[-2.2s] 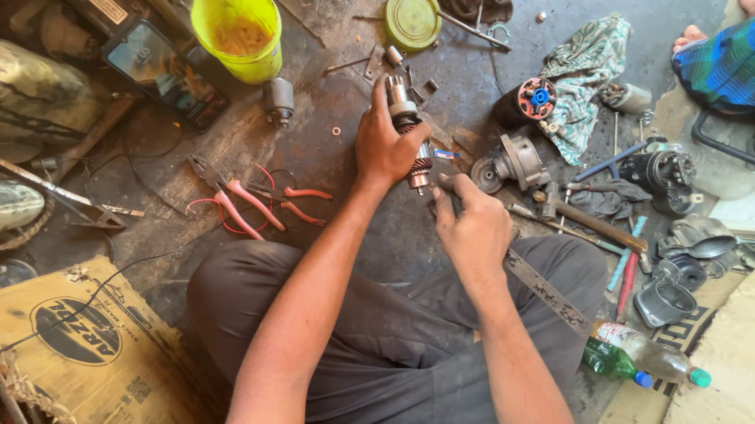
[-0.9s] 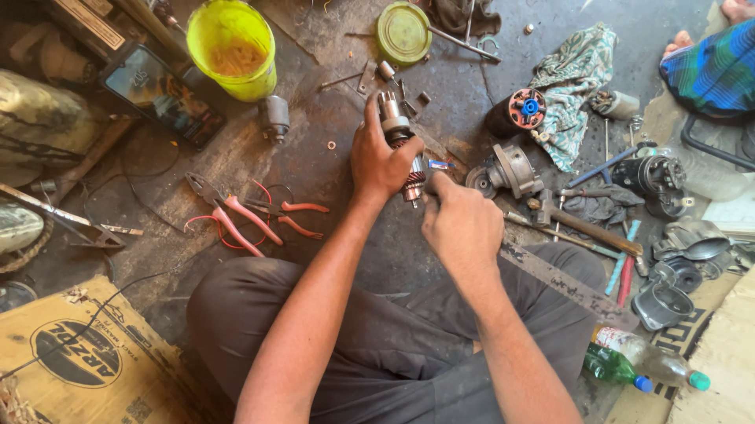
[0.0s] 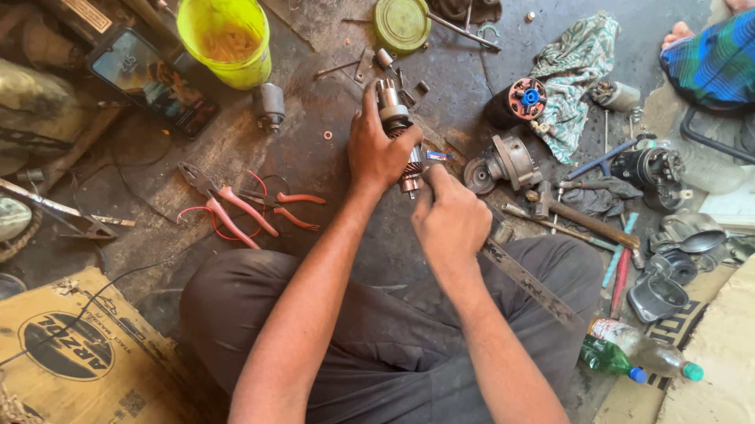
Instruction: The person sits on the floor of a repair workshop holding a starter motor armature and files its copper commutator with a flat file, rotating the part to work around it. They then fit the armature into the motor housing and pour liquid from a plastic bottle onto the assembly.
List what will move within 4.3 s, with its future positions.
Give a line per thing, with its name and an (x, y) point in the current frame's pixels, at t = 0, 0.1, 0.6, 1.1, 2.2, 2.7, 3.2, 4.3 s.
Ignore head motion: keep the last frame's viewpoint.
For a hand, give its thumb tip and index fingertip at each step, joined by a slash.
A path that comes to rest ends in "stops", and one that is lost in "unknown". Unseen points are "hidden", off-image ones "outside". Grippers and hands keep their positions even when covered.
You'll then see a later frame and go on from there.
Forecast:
long flat metal file blade: (501, 259) (504, 259) (515, 267) (516, 269) (495, 263) (511, 266) (516, 261) (505, 273)
left hand: (415, 128)/(371, 79) (415, 129)/(373, 78) (413, 136)/(372, 71) (411, 134)/(395, 80) (415, 127)/(396, 98) stops
right hand: (423, 181)/(426, 181) (426, 181)/(433, 180) (434, 192)/(440, 187) (431, 193)/(439, 191) (420, 184)/(422, 181) (458, 177)/(473, 167) (429, 186)/(439, 182) (457, 189)/(469, 175)

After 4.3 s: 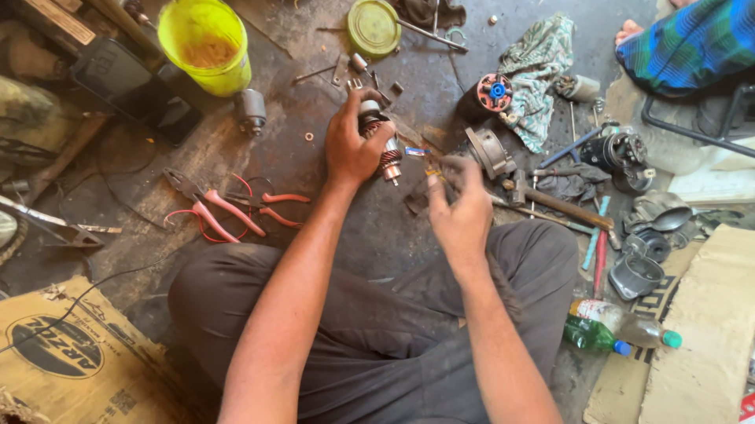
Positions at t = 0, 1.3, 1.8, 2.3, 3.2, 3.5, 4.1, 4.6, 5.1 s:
long flat metal file blade: (485, 254) (496, 244) (503, 232) (482, 241) (535, 287) (505, 260) (497, 245) (490, 251) (485, 254)
right hand: (434, 178)/(445, 163) (413, 183)/(421, 173) (409, 173)/(411, 168) (406, 174)/(409, 169) (427, 237)/(433, 222) (429, 194)/(436, 181) (409, 187)/(415, 179) (401, 187)/(405, 183) (420, 183)/(429, 167)

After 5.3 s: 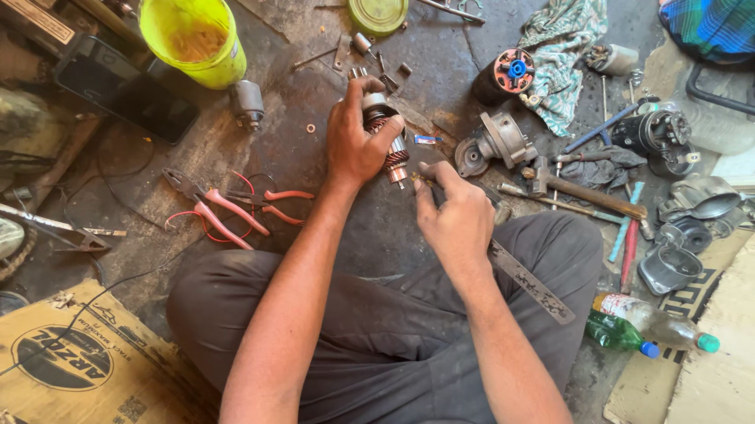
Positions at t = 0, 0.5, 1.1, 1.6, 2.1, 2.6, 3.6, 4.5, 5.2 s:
starter motor armature: (381, 127) (381, 126) (377, 127) (378, 128) (380, 127) (381, 126) (384, 130) outside (362, 166)
long flat metal file blade: (497, 253) (508, 246) (458, 224) (493, 253) (489, 256) (499, 256) (473, 249) (450, 221) (450, 221)
small piece of sandpaper: (429, 192) (429, 192) (429, 192) (429, 192) (429, 192) (429, 192) (429, 192) (429, 192) (453, 173)
left hand: (400, 118)/(378, 86) (399, 118)/(376, 85) (391, 118)/(373, 83) (393, 119)/(374, 82) (395, 119)/(375, 81) (395, 119)/(375, 81) (412, 132)/(353, 77) outside/(720, 293) (374, 159)/(362, 139)
right hand: (418, 180)/(424, 170) (409, 178)/(415, 172) (427, 182)/(437, 165) (413, 183)/(419, 169) (415, 181)/(426, 170) (411, 182)/(428, 179) (484, 227)/(490, 202) (575, 255)/(598, 241) (450, 174)/(455, 164)

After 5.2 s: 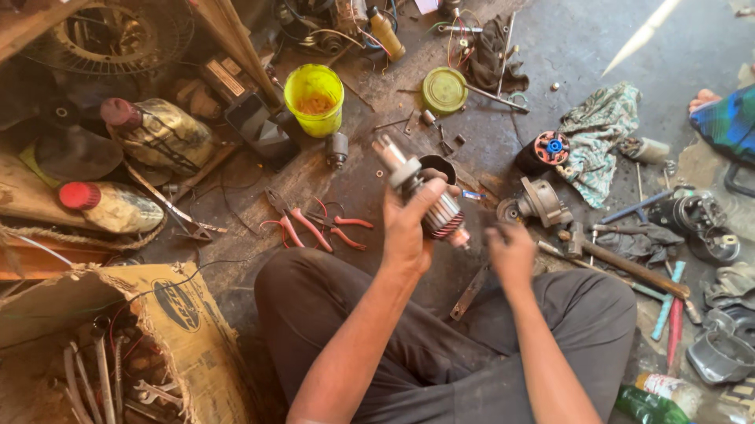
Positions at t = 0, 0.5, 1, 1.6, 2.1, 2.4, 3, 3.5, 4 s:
starter motor armature: (425, 194) (426, 204) (427, 205) (417, 209) (428, 215) stops
small piece of sandpaper: (494, 226) (492, 251) (481, 248) (487, 250) (464, 264) (456, 259) (451, 260) (457, 260) (456, 270)
left hand: (435, 189)/(427, 176) (440, 192)/(426, 178) (446, 198)/(432, 188) (427, 196)/(422, 182) (442, 207)/(434, 197) (442, 208)/(435, 196) (439, 212)/(433, 201) stops
right hand: (492, 230)/(496, 222) (504, 261)/(504, 247) (462, 259)/(475, 239) (444, 271)/(451, 261) (476, 249)/(483, 258) (456, 268)/(464, 268) (457, 266)/(465, 268) (459, 264)/(466, 264) (467, 256)/(473, 260)

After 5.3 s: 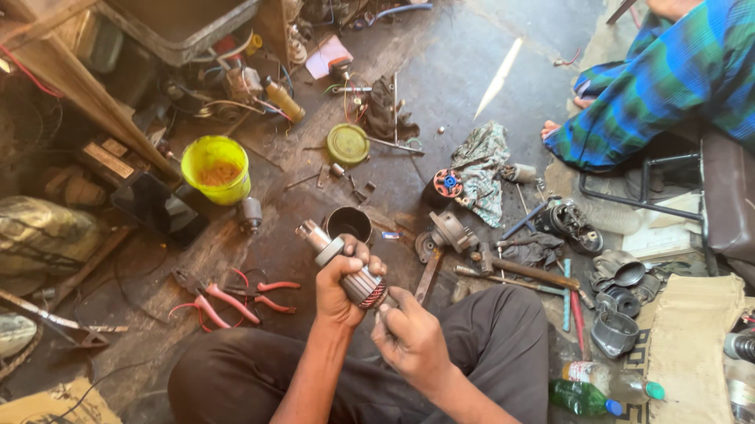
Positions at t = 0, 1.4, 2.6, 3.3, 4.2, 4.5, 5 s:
starter motor armature: (348, 269) (339, 267) (343, 268) (332, 260) (338, 258) (343, 258) (331, 254)
long flat metal file blade: (421, 294) (421, 294) (421, 294) (421, 294) (436, 314) (429, 304) (409, 301)
left hand: (357, 263)/(349, 251) (345, 261)/(341, 249) (344, 263)/(340, 249) (339, 261)/(334, 247) (353, 244)/(345, 235) (357, 244)/(351, 234) (342, 238)/(339, 235)
right hand: (380, 322)/(387, 317) (381, 311)/(386, 294) (382, 297)/(391, 294) (387, 288)/(386, 285) (447, 300)/(469, 258) (434, 303)/(417, 288) (407, 292)/(406, 271)

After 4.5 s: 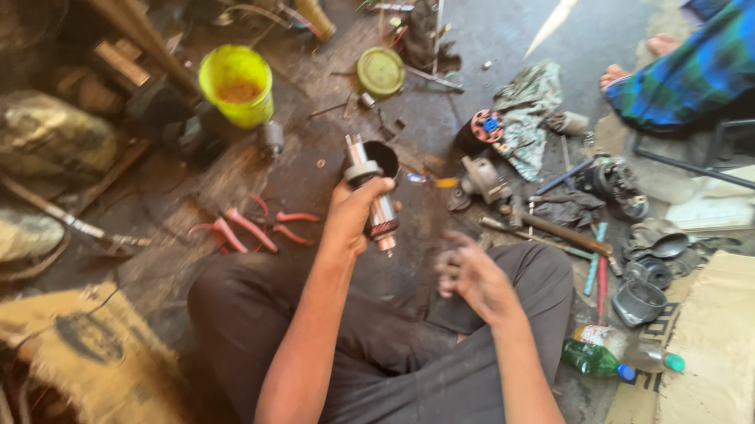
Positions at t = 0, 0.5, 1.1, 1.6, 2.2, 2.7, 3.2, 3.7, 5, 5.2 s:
starter motor armature: (372, 196) (359, 191) (359, 190) (364, 186) (369, 180) (366, 179) (376, 180) (378, 180) (372, 179) (371, 179)
long flat metal file blade: (457, 253) (435, 249) (547, 355) (563, 388) (518, 377) (460, 363) (458, 329) (445, 329) (457, 334) (446, 335)
left hand: (388, 181)/(381, 171) (371, 174)/(368, 171) (371, 173)/(364, 164) (380, 166)/(373, 163) (384, 164)/(376, 153) (385, 165)/(372, 154) (395, 168)/(380, 160) (397, 169)/(382, 160) (389, 170)/(377, 156) (387, 168)/(376, 154)
right hand: (463, 253)/(445, 236) (434, 239)/(434, 218) (551, 363)/(543, 328) (582, 390)/(574, 365) (633, 341)/(634, 323) (392, 334)/(385, 316) (415, 269)/(415, 256) (404, 265)/(403, 254) stops

